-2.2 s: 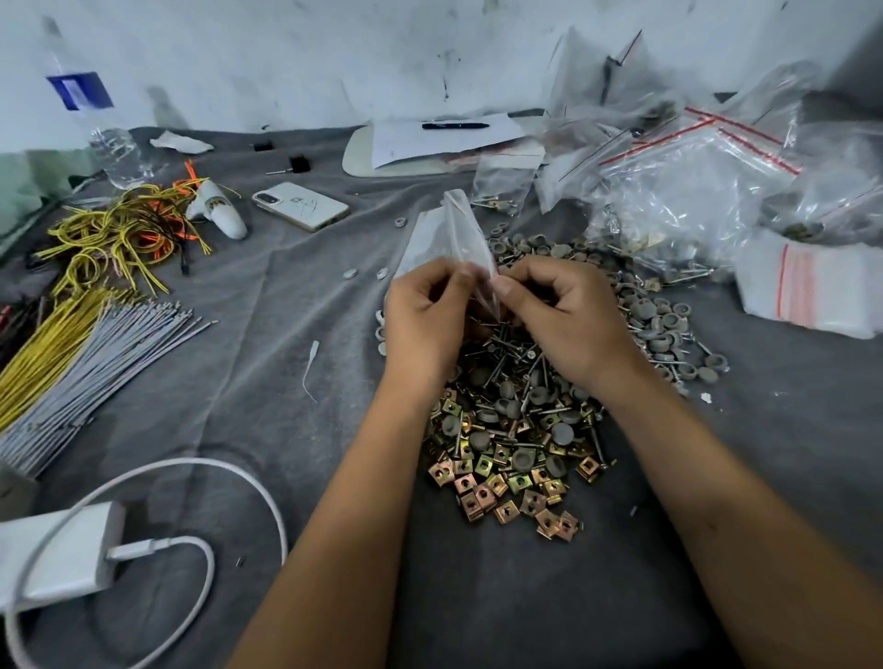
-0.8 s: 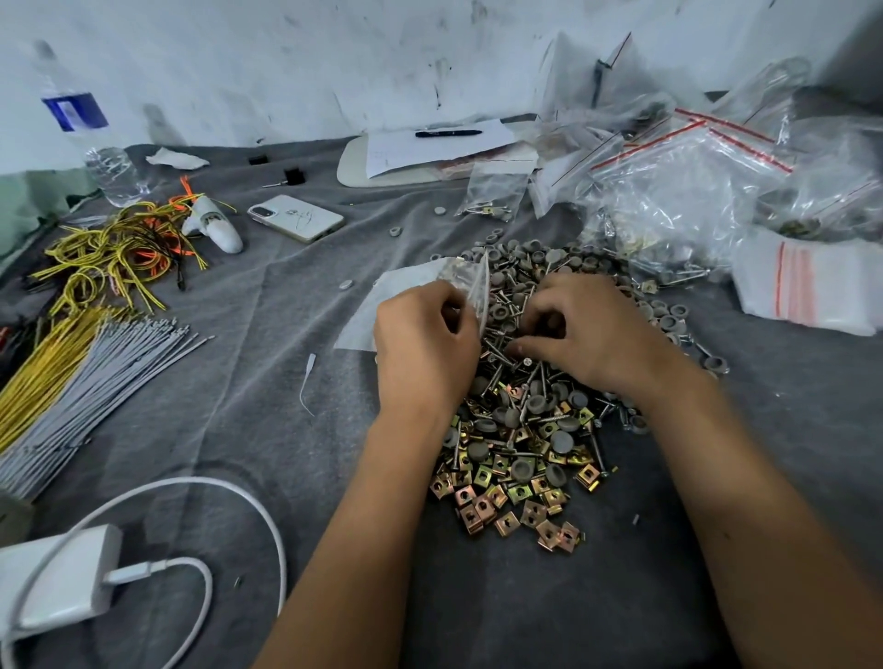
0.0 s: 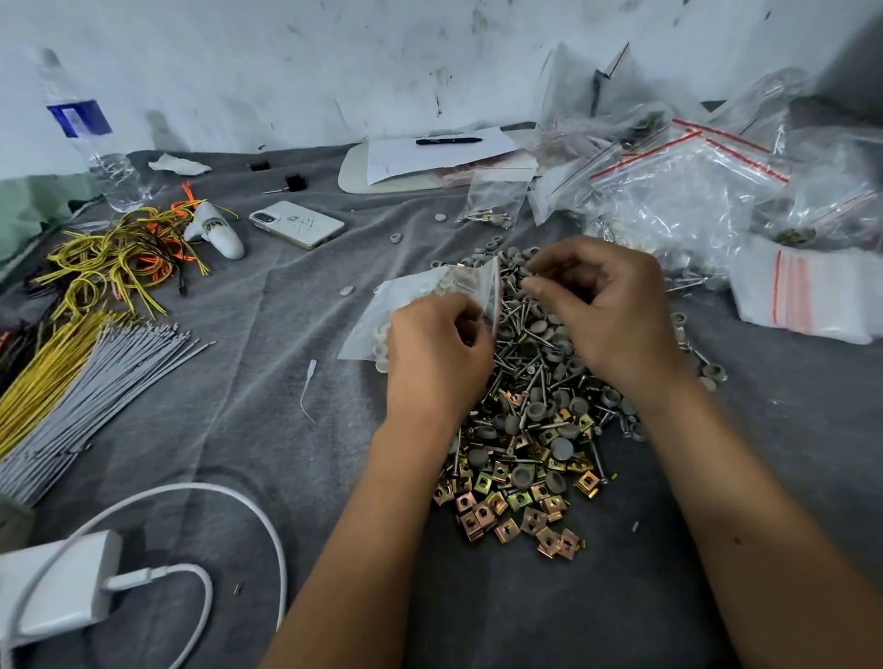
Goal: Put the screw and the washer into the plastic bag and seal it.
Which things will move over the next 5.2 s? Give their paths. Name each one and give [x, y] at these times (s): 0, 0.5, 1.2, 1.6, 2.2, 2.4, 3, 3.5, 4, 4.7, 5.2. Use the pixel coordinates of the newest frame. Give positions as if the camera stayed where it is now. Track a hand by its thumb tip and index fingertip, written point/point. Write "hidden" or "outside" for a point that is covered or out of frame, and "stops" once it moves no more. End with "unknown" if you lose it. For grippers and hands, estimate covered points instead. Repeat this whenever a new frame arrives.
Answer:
small clear zip bag: [425, 290] [404, 292] [470, 292] [417, 289] [478, 289] [472, 287] [455, 282] [469, 289] [470, 287] [470, 289] [459, 289]
left hand: [476, 324]/[484, 324] [477, 304]/[479, 304] [453, 305]/[456, 305] [468, 304]/[476, 314] [456, 299]/[466, 307] [447, 296]/[456, 303] [456, 298]/[464, 307] [446, 297]/[456, 304] [445, 297]/[453, 305] [446, 300]/[458, 306] [462, 304]/[470, 315]
right hand: [527, 284]/[530, 267] [496, 307]/[494, 301] [508, 355]/[527, 339] [504, 299]/[507, 290] [546, 265]/[544, 255] [512, 322]/[505, 290] [495, 316]/[490, 292] [514, 316]/[511, 302] [508, 347]/[498, 319] [519, 351]/[518, 336] [503, 312]/[496, 283]

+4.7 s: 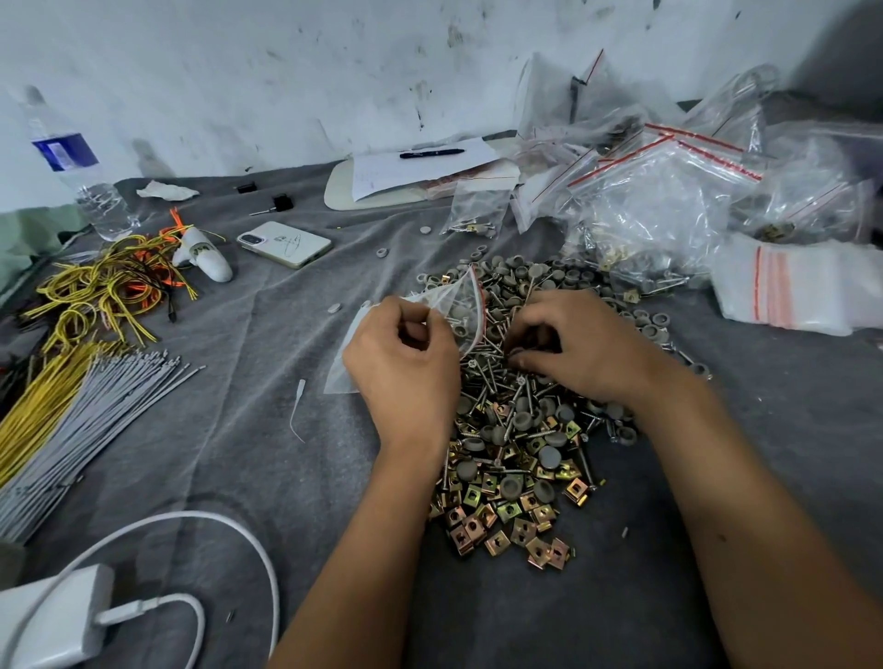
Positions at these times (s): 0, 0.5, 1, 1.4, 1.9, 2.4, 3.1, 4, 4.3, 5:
small clear zip bag: [451, 302] [440, 303] [440, 299] [442, 300] [444, 300] [450, 301] [442, 300] [376, 276] [443, 301] [427, 292]
thin metal screw: hidden hidden hidden hidden hidden [505, 311] [475, 309] hidden hidden hidden
thin metal screw: hidden hidden hidden hidden hidden hidden hidden [505, 304] [470, 326] hidden
left hand: [428, 314]/[439, 320] [444, 317]/[452, 328] [419, 308]/[427, 316] [419, 310]/[429, 317] [420, 313]/[429, 321] [432, 311]/[441, 320] [441, 314]/[450, 323] [361, 292]/[369, 297] [437, 318]/[440, 323] [402, 303]/[409, 311]
right hand: [505, 360]/[503, 346] [486, 324]/[477, 294] [484, 360]/[471, 336] [477, 364]/[478, 351] [480, 383]/[485, 357] [490, 315]/[497, 316] [485, 311]/[481, 297] [515, 299]/[498, 287] [484, 326]/[480, 312] [484, 352]/[491, 338]

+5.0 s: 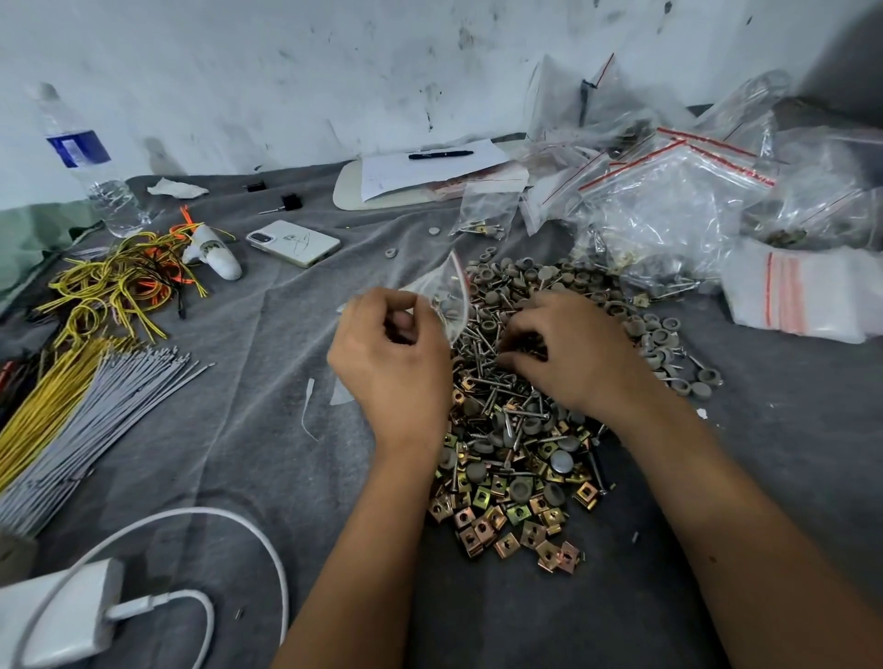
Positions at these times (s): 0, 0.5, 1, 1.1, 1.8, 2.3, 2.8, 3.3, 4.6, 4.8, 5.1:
small clear zip bag: [439, 292] [441, 301] [458, 300] [457, 300] [370, 275] [455, 304] [458, 301] [421, 290] [432, 293] [404, 291] [430, 294]
left hand: [414, 304]/[421, 311] [426, 310]/[432, 316] [461, 315]/[465, 323] [462, 313]/[464, 322] [343, 291]/[350, 295] [459, 312]/[465, 324] [433, 307]/[441, 315] [397, 300]/[404, 308] [406, 299]/[414, 311] [376, 299]/[381, 305] [405, 300]/[411, 308]
right hand: [494, 354]/[500, 340] [526, 308]/[529, 305] [489, 330]/[492, 313] [483, 328]/[481, 313] [475, 377]/[484, 368] [502, 302]/[490, 293] [504, 303]/[502, 280] [477, 370]/[491, 354] [487, 353]/[494, 342] [489, 376]/[498, 361] [498, 319]/[499, 310]

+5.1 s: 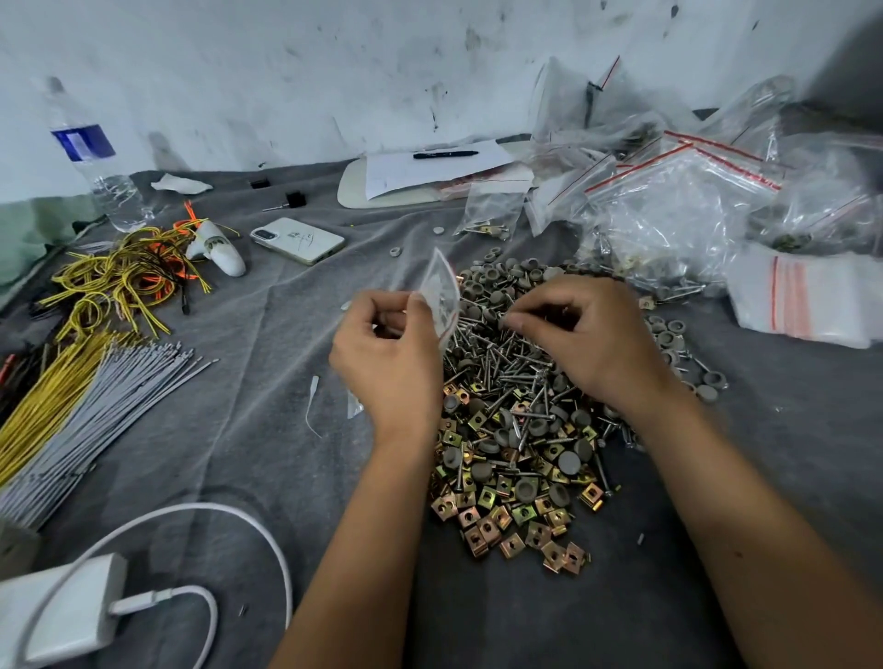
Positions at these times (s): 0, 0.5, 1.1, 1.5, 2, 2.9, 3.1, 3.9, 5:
small clear zip bag: [437, 292] [384, 350] [423, 292] [426, 294] [426, 292] [376, 352] [473, 307] [426, 291] [448, 299]
left hand: [411, 298]/[418, 306] [479, 313]/[482, 323] [393, 296]/[401, 301] [398, 296]/[405, 301] [397, 298]/[405, 303] [471, 316]/[475, 325] [459, 307]/[462, 316] [397, 295]/[405, 303] [427, 300]/[435, 308]
right hand: [505, 319]/[505, 310] [492, 332]/[499, 323] [476, 391]/[465, 372] [485, 360]/[482, 355] [454, 389]/[445, 367] [492, 338]/[486, 315] [500, 320]/[510, 308] [448, 423]/[460, 412] [477, 332]/[472, 321]

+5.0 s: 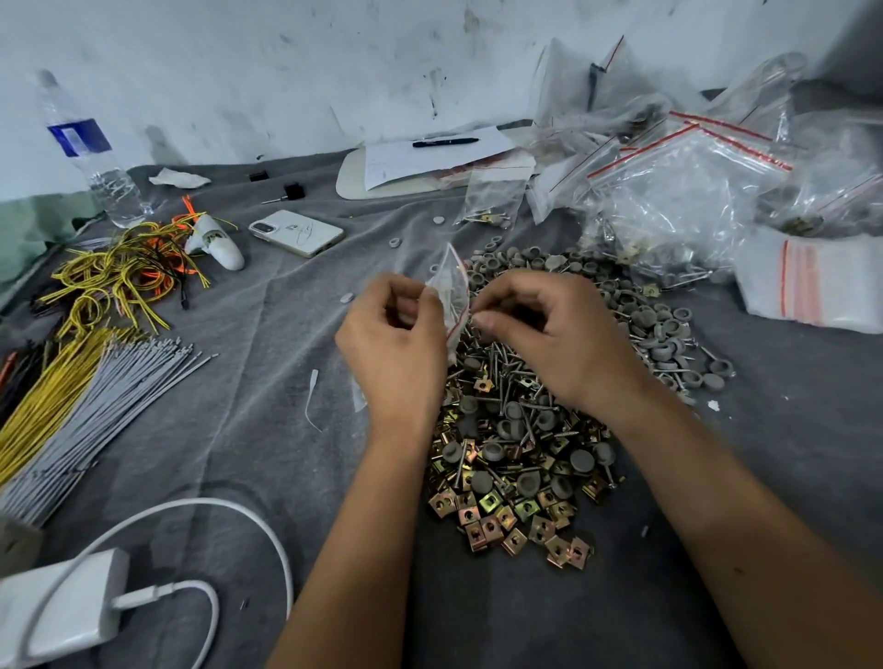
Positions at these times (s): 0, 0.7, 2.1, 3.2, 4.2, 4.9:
small clear zip bag: [447, 290] [382, 340] [373, 344] [372, 346] [465, 292] [377, 342]
left hand: [426, 291]/[434, 299] [496, 324]/[499, 293] [469, 296]/[469, 311] [470, 315]/[463, 287] [449, 301]/[447, 295] [485, 311]/[494, 307]
right hand: [477, 322]/[472, 312] [512, 312]/[505, 303] [494, 321]/[494, 308] [500, 315]/[493, 303] [514, 382]/[531, 371] [509, 302]/[514, 306]

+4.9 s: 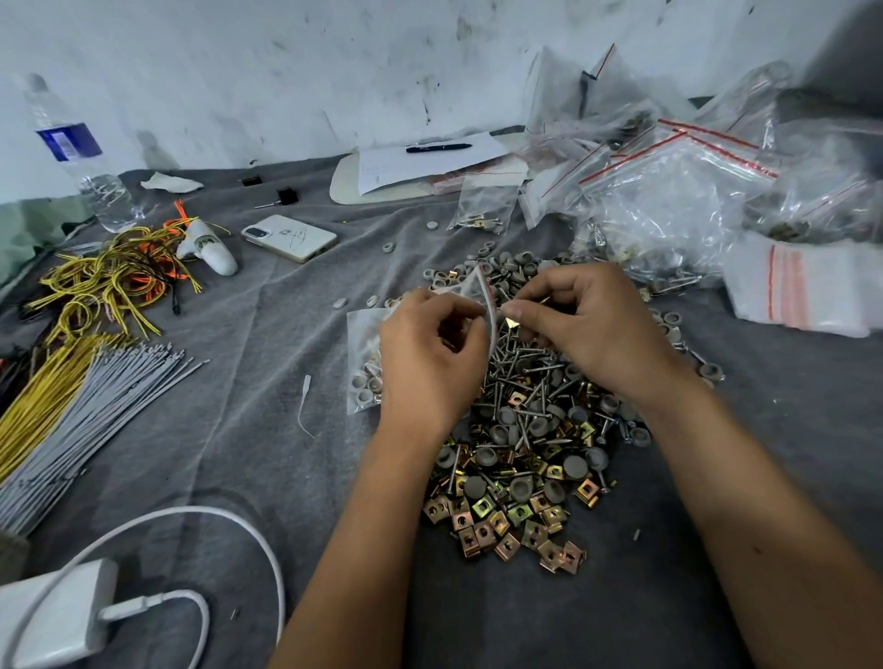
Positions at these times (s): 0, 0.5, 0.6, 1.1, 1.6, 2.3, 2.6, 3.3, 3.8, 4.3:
small clear zip bag: [370, 348] [376, 345] [376, 345] [373, 350] [473, 298] [427, 281] [433, 282] [467, 298] stops
left hand: [477, 316]/[486, 312] [501, 328]/[494, 322] [498, 326]/[491, 318] [477, 316]/[493, 295] [455, 301]/[467, 275] [403, 297]/[402, 277] [408, 299]/[410, 280] [447, 311]/[468, 296] stops
right hand: [501, 307]/[506, 311] [513, 285]/[510, 308] [499, 304]/[501, 313] [492, 326]/[490, 304] [482, 329]/[483, 314] [514, 378]/[515, 370] [498, 390]/[513, 378] [502, 313]/[511, 307] [513, 402]/[517, 383] [510, 323]/[501, 317]

